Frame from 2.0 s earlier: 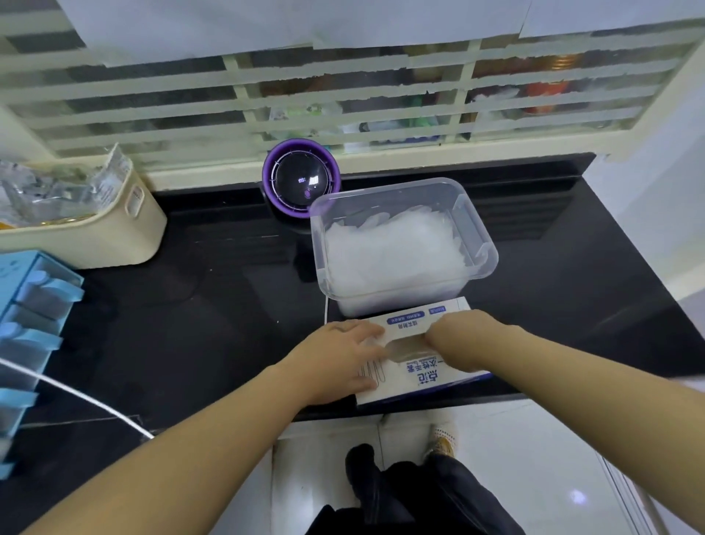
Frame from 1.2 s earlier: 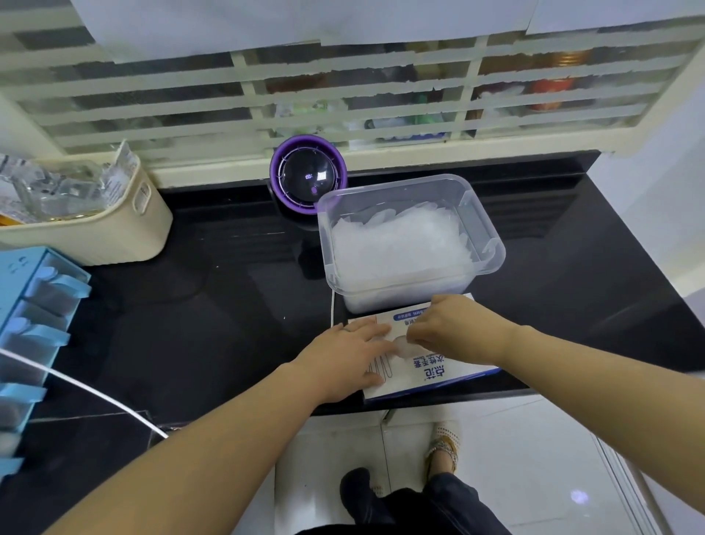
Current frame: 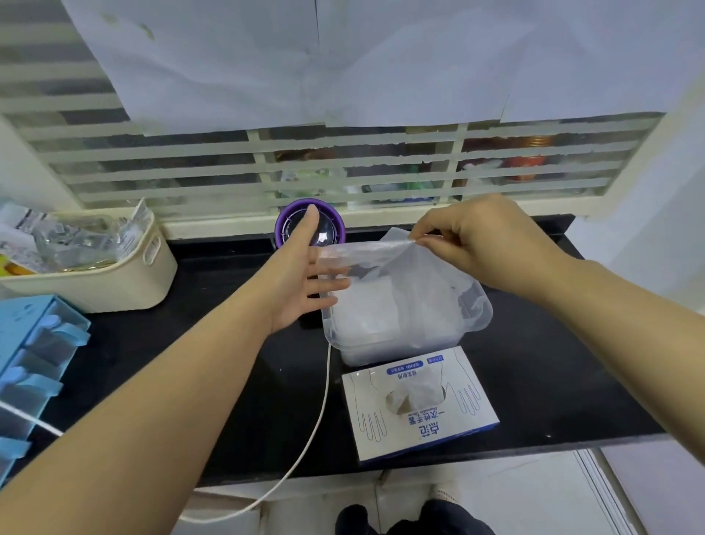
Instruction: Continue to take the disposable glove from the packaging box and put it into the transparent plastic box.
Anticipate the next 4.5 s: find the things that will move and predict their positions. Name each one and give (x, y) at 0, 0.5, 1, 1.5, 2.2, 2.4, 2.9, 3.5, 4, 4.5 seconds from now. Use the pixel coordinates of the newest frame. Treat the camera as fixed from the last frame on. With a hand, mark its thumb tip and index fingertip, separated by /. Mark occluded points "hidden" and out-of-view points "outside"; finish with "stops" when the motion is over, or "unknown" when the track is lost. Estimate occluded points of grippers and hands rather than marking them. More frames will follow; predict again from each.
translucent disposable glove: (410, 285) (410, 262) (427, 238) (398, 249) (410, 212) (426, 216) (380, 291) (389, 304) (394, 303) hidden
left hand: (318, 211)/(349, 254) (393, 236)/(400, 271) (415, 233)/(417, 239) (390, 254)/(402, 263) (391, 190)/(424, 191) (408, 192)/(442, 193) (352, 270)/(339, 261) (378, 335)/(371, 292) (364, 331)/(360, 298) (391, 400)/(407, 387)
right hand: (417, 236)/(407, 237) (423, 216)/(411, 216) (448, 201)/(437, 201) (403, 225)/(394, 190) (440, 168)/(443, 136) (422, 158)/(411, 151) (375, 304)/(373, 267) (401, 333)/(396, 277) (414, 316)/(403, 281) (442, 393)/(426, 399)

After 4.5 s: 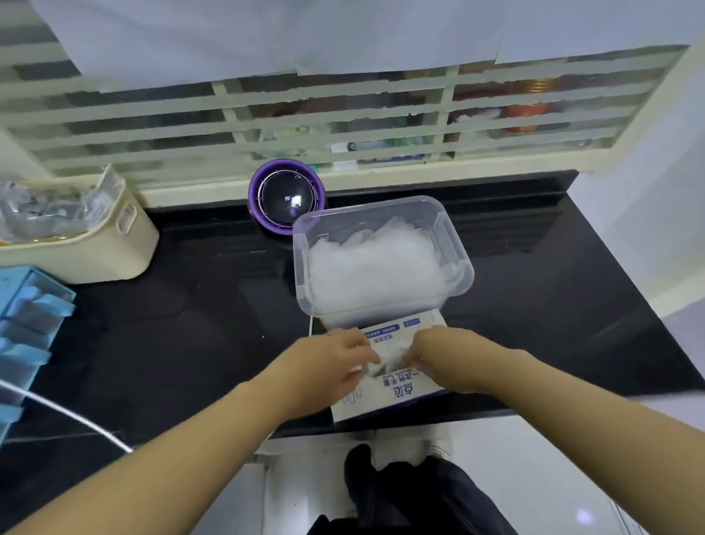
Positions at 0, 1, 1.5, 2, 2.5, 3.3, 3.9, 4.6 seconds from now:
translucent disposable glove: hidden hidden (386, 353) (376, 320) (364, 318) (420, 264) (401, 263) (406, 284)
translucent disposable glove: hidden hidden hidden hidden hidden (348, 336) (368, 361) (368, 361)
left hand: (366, 366)/(383, 353) (366, 395)/(384, 359) (364, 396)/(384, 356) (370, 391)/(379, 352) (389, 342)/(399, 329) (380, 364)/(401, 342) (363, 308)/(371, 282) (365, 265)/(374, 267)
right hand: (420, 359)/(406, 364) (399, 345)/(409, 356) (388, 342)/(390, 344) (399, 268)/(396, 276) (390, 328)/(385, 331) (452, 256)/(448, 258) (432, 259)/(427, 259) (450, 259)/(449, 269)

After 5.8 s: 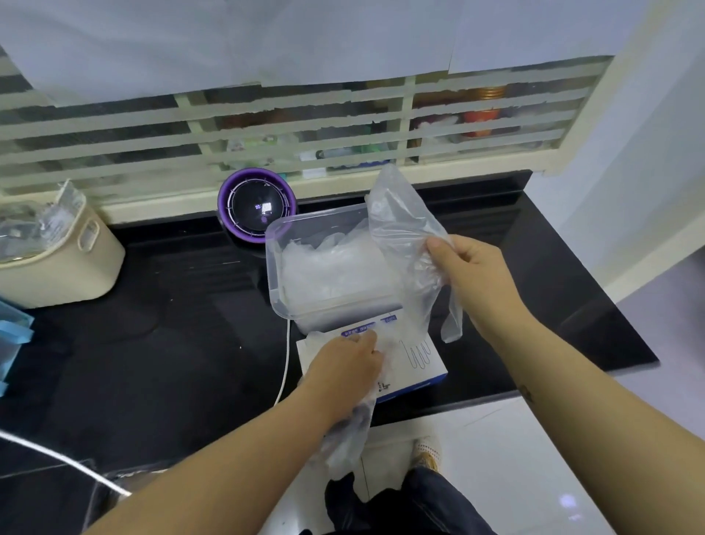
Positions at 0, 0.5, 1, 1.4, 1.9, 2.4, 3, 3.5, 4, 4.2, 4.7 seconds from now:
translucent disposable glove: (408, 243) (396, 242) (355, 248) (309, 204) (323, 197) (339, 240) (360, 257) (348, 273) (354, 261) hidden hidden
translucent disposable glove: (350, 414) (372, 387) (357, 370) (357, 370) (357, 370) (357, 370) (357, 370) (357, 370) (357, 370) (357, 370) (368, 358)
left hand: (356, 385)/(371, 362) (371, 352)/(384, 332) (324, 219)/(337, 227) (289, 193)/(296, 144) (284, 217)/(302, 191) (261, 226)/(268, 212) (335, 278)/(328, 273) (348, 305)/(322, 269) (341, 275)/(336, 257) (352, 295)/(360, 293) (345, 330)/(342, 334)
right hand: (431, 238)/(422, 258) (415, 241)/(407, 259) (375, 247)/(364, 246) (382, 233)/(376, 253) (360, 191)/(349, 202) (379, 235)/(388, 247) (382, 192)/(395, 152) (361, 297)/(359, 245) (362, 259)/(361, 252) (380, 351)/(378, 335) (371, 360)/(378, 352)

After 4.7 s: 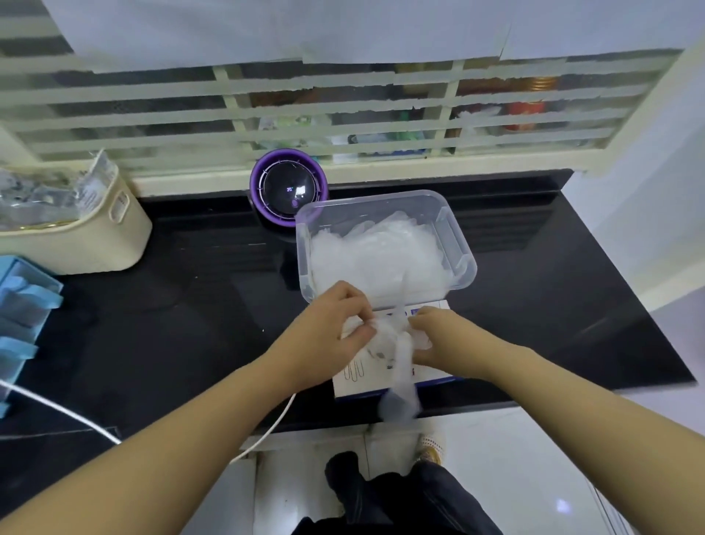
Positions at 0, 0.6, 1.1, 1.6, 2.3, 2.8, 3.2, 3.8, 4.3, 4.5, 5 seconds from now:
translucent disposable glove: (394, 353) (325, 265) (370, 209) (389, 158) (362, 198) (403, 268) (385, 243) (386, 242) (373, 253) stops
left hand: (377, 323)/(374, 327) (311, 242)/(341, 248) (256, 201)/(256, 189) (397, 155)/(393, 145) (350, 210)/(341, 203) (341, 283)/(395, 248) (332, 205)/(341, 210) (359, 230)/(361, 185) (341, 255)/(346, 224) (326, 262)/(338, 237) (361, 254)/(370, 237)
right hand: (398, 355)/(406, 348) (387, 274)/(388, 255) (428, 171)/(438, 137) (411, 151)/(405, 135) (408, 178)/(398, 194) (383, 246)/(372, 245) (392, 231)/(384, 246) (397, 193)/(393, 180) (383, 280)/(379, 255) (382, 261)/(412, 255) (379, 289)/(361, 240)

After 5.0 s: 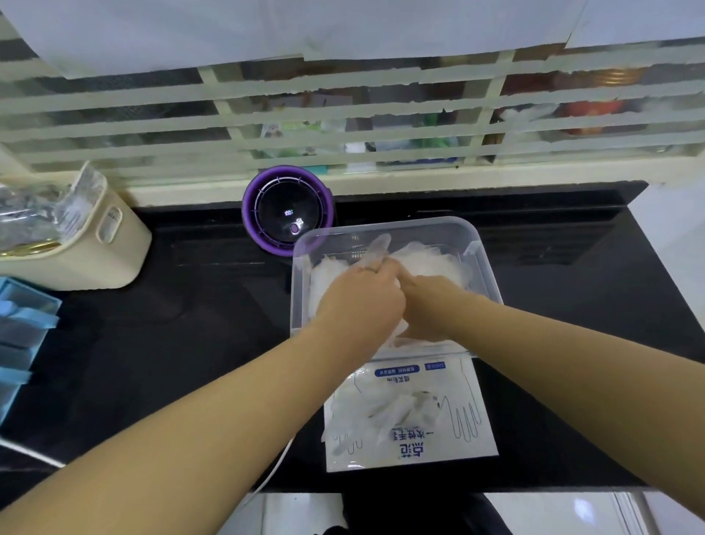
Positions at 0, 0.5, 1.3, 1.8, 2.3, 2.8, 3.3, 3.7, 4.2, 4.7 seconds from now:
translucent disposable glove: (391, 289) (384, 304) hidden hidden hidden hidden hidden hidden hidden hidden
translucent disposable glove: hidden hidden (409, 428) (419, 433) (405, 453) (405, 433) (417, 472) (407, 464) (406, 468) (483, 356)
translucent disposable glove: hidden hidden hidden hidden hidden hidden hidden hidden (361, 471) (390, 455)
left hand: (367, 299)/(381, 275) (347, 337)/(345, 299) (395, 409)/(413, 395) (393, 438)/(428, 406) (388, 448)/(429, 419) (370, 466)/(405, 432) (382, 439)/(393, 378) (405, 473)/(368, 356) (373, 448)/(373, 426) (361, 451)/(393, 443)
right hand: (389, 334)/(371, 272) (419, 309)/(394, 260) (438, 397)/(451, 381) (425, 374)/(428, 375) (417, 384)/(419, 393) (408, 409)/(418, 412) (418, 373)/(414, 391) (428, 357)/(423, 381) (418, 363)/(405, 363) (541, 300)/(528, 309)

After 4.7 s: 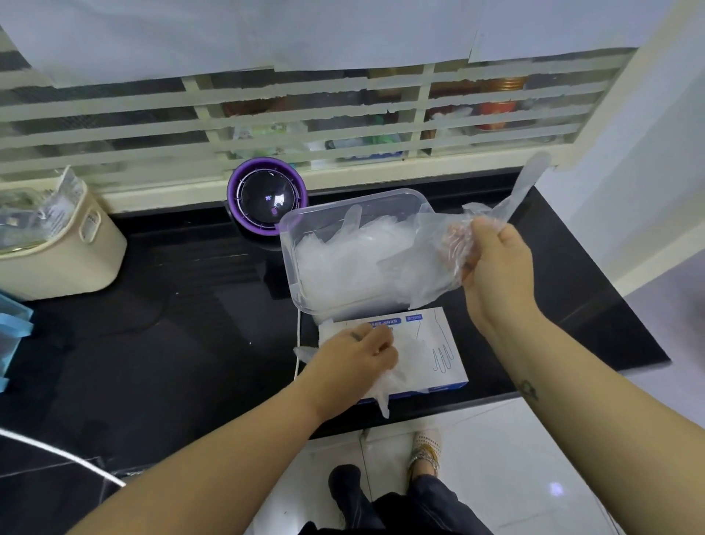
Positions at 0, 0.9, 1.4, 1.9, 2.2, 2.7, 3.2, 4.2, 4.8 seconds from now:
translucent disposable glove: (438, 252) (389, 260) (347, 266) (356, 228) (363, 237) (352, 224) (362, 171) (363, 250) (361, 261)
translucent disposable glove: (380, 373) (363, 366) stops
left hand: (355, 384)/(381, 368) (364, 251)/(362, 261) (319, 239)/(328, 244) (289, 200)/(308, 219) (334, 232)/(333, 234) (336, 211)/(332, 210) (324, 138)/(336, 141) (314, 278)/(340, 276) (341, 296)/(324, 278)
right hand: (474, 224)/(466, 231) (414, 232)/(377, 222) (400, 211)/(379, 220) (415, 222)/(403, 218) (401, 237)/(397, 229) (364, 223)/(365, 131) (398, 146)/(397, 152) (374, 241)/(354, 213) (382, 294)/(368, 239)

